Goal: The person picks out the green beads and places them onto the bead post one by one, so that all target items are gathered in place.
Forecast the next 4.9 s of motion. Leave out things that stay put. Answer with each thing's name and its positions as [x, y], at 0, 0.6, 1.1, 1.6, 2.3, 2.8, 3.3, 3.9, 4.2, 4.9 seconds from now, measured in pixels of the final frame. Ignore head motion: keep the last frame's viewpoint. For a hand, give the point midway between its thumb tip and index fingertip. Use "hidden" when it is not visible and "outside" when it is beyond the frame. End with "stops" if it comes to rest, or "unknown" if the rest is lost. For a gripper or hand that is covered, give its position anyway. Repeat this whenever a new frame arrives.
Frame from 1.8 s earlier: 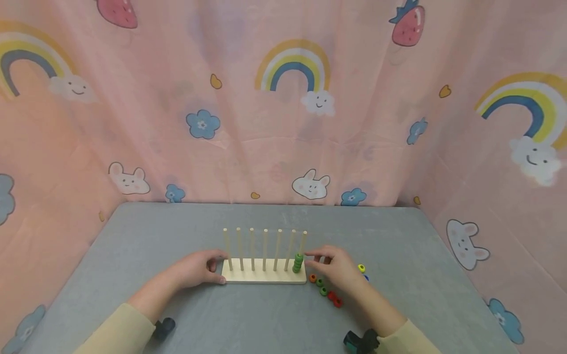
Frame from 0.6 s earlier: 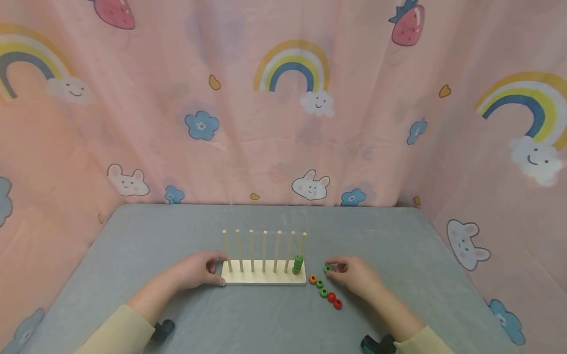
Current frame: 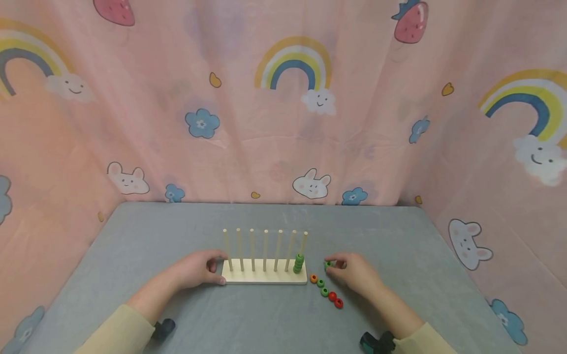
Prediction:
green bead: [329, 264] [329, 251] [323, 238] [313, 229] [306, 230] [303, 238] [300, 251] stops
right hand: [333, 265] [334, 252] [329, 238] [319, 230] [310, 231] [308, 241] [305, 254] [313, 261] [327, 273] [330, 293]

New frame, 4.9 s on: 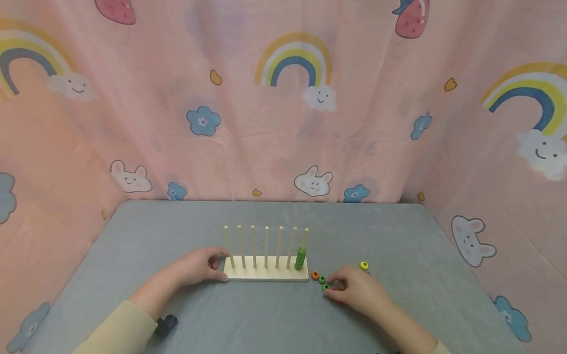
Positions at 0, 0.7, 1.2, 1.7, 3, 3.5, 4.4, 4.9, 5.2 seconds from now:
green bead: [326, 287] [328, 284] [326, 265] [319, 244] [307, 228] [305, 235] [304, 246] stops
right hand: [332, 290] [332, 286] [331, 267] [325, 246] [312, 229] [312, 237] [310, 250] [320, 261] [326, 266]

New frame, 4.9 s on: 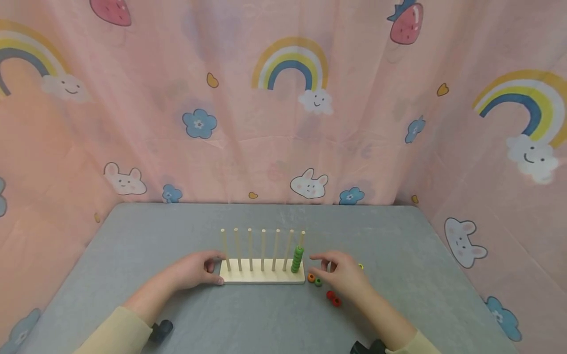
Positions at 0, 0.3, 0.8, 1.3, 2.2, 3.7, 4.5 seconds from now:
green bead: [318, 282] [318, 282] [318, 281] [319, 281] [323, 266] [305, 230] [302, 241]
right hand: [316, 264] [323, 268] [323, 279] [324, 282] [328, 267] [312, 232] [309, 243]

